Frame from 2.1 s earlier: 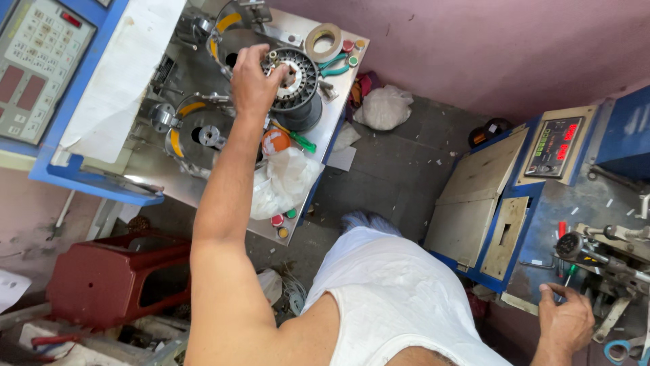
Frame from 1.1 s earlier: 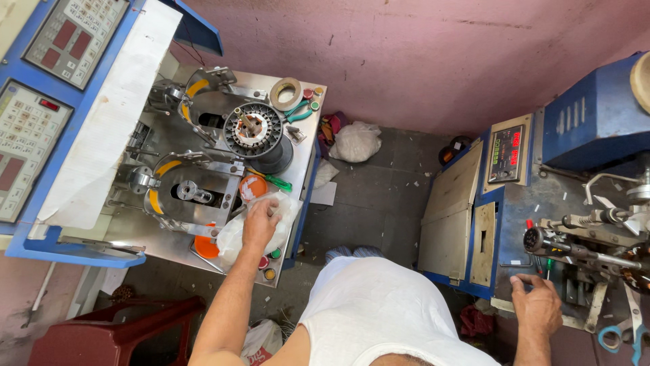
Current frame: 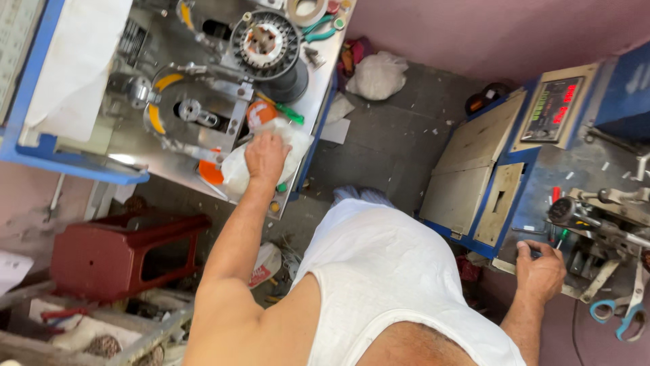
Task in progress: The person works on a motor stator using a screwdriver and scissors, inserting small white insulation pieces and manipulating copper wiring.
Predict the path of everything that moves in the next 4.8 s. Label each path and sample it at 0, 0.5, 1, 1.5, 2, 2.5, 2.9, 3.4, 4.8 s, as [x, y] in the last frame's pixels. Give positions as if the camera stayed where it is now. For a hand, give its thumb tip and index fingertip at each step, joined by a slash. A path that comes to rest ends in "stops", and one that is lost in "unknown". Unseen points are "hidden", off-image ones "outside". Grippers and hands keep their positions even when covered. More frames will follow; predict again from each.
white plastic bag of insulation pieces: [266, 161] [270, 156] [265, 152] [235, 171] [235, 166] [237, 166] [235, 166] [234, 166] [260, 159]
left hand: [291, 147]/[278, 143] [285, 143]/[274, 134] [277, 134]/[272, 136] [286, 186]/[282, 178] [261, 161]/[268, 165] [268, 162]/[269, 165] [273, 167]/[272, 167] [272, 174]/[264, 170] [297, 164]/[292, 157]
right hand: [520, 242]/[527, 244] [520, 247]/[528, 245] [427, 196]/[429, 189] [269, 148]/[253, 132] [273, 170]/[271, 167] [278, 151]/[282, 150] [274, 149]/[277, 150] [275, 151]/[277, 151] [340, 142]/[339, 138]

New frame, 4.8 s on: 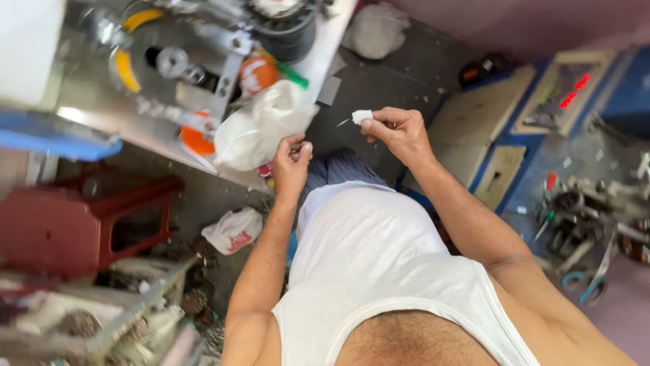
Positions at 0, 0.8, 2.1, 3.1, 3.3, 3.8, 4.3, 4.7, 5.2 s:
blue-handled scissors: [594, 274] [594, 274] [594, 274] [614, 322] [638, 336] [635, 326] [627, 325] [593, 274] outside
bunch of small white insulation strips: [362, 117] [562, 222] [593, 262] stops
small white insulation paper square: hidden hidden [532, 248] outside outside outside outside outside outside
left hand: [309, 143]/[303, 135] [435, 187]/[433, 183] [536, 243]/[533, 239] outside outside outside outside outside outside
right hand: [366, 123]/[364, 118] [530, 217]/[532, 224] [560, 276]/[566, 276] [619, 350]/[612, 320] outside/[620, 319] [599, 348]/[630, 315] [595, 340]/[625, 308] [557, 294]/[591, 269] outside

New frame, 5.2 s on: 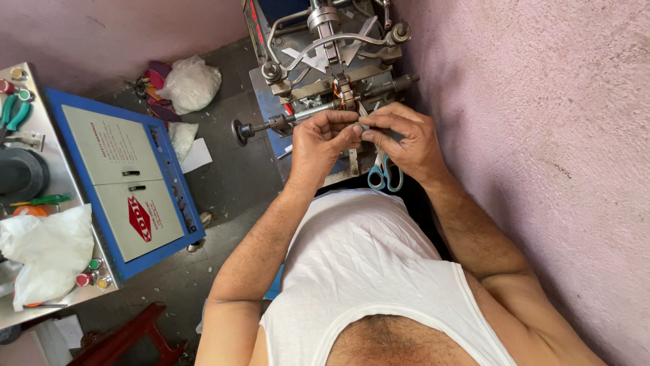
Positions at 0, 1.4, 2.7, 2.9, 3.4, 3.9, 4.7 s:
small white insulation paper square: [362, 125] [350, 100] [350, 105] [348, 105] hidden hidden hidden
left hand: [357, 126]/[356, 116] [337, 111]/[337, 73] [337, 117]/[337, 82] [337, 117]/[337, 81] [339, 117]/[339, 84] [339, 114]/[340, 84] [326, 110]/[335, 75]
right hand: [364, 135]/[363, 118] [353, 105]/[355, 98] [353, 108]/[354, 101] [353, 107]/[354, 101] [353, 106]/[353, 99] [354, 104]/[361, 98] [320, 167]/[319, 160]

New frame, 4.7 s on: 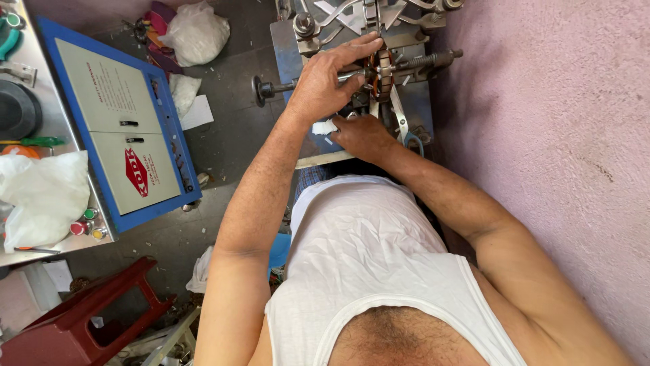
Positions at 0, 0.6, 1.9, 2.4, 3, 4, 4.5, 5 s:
green-handled screwdriver: hidden hidden hidden hidden hidden hidden [457, 113] [455, 60]
left hand: [361, 80]/[382, 41] [372, 90]/[385, 42] [380, 89]/[387, 39] [381, 86]/[389, 33] [383, 91]/[385, 52] [378, 92]/[382, 47] [390, 108]/[380, 70] [390, 109]/[373, 91]
right hand: [338, 141]/[338, 134] [354, 145]/[354, 137] [402, 87]/[404, 78] [404, 84]/[405, 76] [404, 84]/[406, 74] [403, 80]/[407, 79] [464, 98]/[452, 83] [431, 65]/[430, 57]

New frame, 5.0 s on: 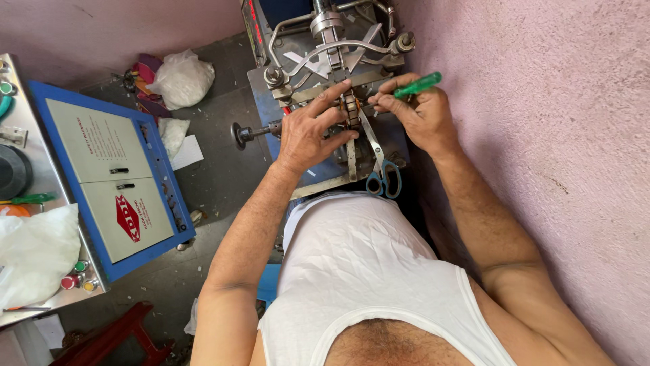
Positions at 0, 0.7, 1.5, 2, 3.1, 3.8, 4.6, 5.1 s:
blue-handled scissors: [379, 158] [379, 158] [379, 158] [379, 158] [379, 158] [379, 158] [374, 138] [385, 150]
green-handled screwdriver: [406, 90] [399, 71] [432, 47] [434, 46] [425, 93] [296, 156] [311, 165] [311, 165]
small white insulation paper square: hidden hidden hidden hidden hidden hidden [273, 168] [330, 145]
copper-wound motor stator: [350, 108] [352, 107] [351, 103] [351, 103] [350, 103] [353, 95] stops
left hand: [355, 138]/[337, 124] [360, 135]/[340, 121] [360, 134]/[340, 120] [359, 133]/[338, 122] [360, 127]/[341, 116] [294, 164]/[273, 170] [271, 168]/[269, 170] [331, 148]/[327, 135]
right hand: [385, 96]/[384, 89] [359, 100]/[370, 85] [376, 78]/[390, 54] [372, 85]/[388, 68] [373, 96]/[390, 86] [322, 162]/[322, 136] [368, 169]/[370, 151] [380, 181]/[384, 155]

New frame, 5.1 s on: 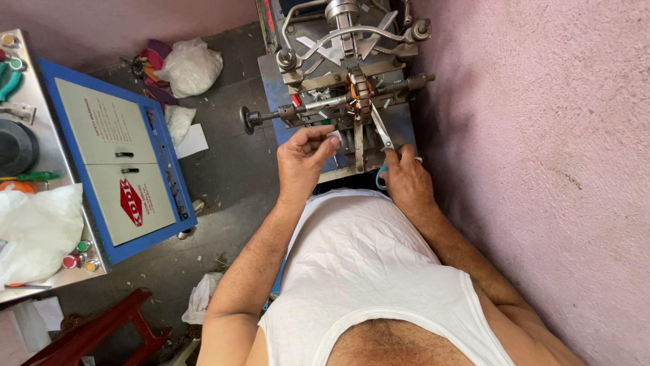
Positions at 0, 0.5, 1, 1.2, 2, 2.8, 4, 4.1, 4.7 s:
blue-handled scissors: [387, 144] [398, 161] [418, 162] [422, 161] [423, 156] [393, 156] [391, 147] stops
small white insulation paper square: [334, 136] [368, 120] [393, 103] [407, 104] [422, 100] [378, 121] [376, 141] [377, 143] [377, 108]
left hand: [334, 139]/[331, 126] [367, 125]/[364, 112] [396, 106]/[398, 89] [405, 106]/[403, 93] [421, 103]/[417, 93] [375, 122]/[375, 112] [371, 145]/[370, 133] [372, 147]/[372, 134] [357, 110]/[361, 85]
right hand: [381, 176]/[386, 150] [402, 193]/[400, 158] [407, 201]/[414, 146] [409, 201]/[418, 144] [404, 198]/[419, 143] [379, 189]/[397, 151] [380, 149]/[379, 134] [380, 148]/[381, 133] [382, 113]/[382, 104]

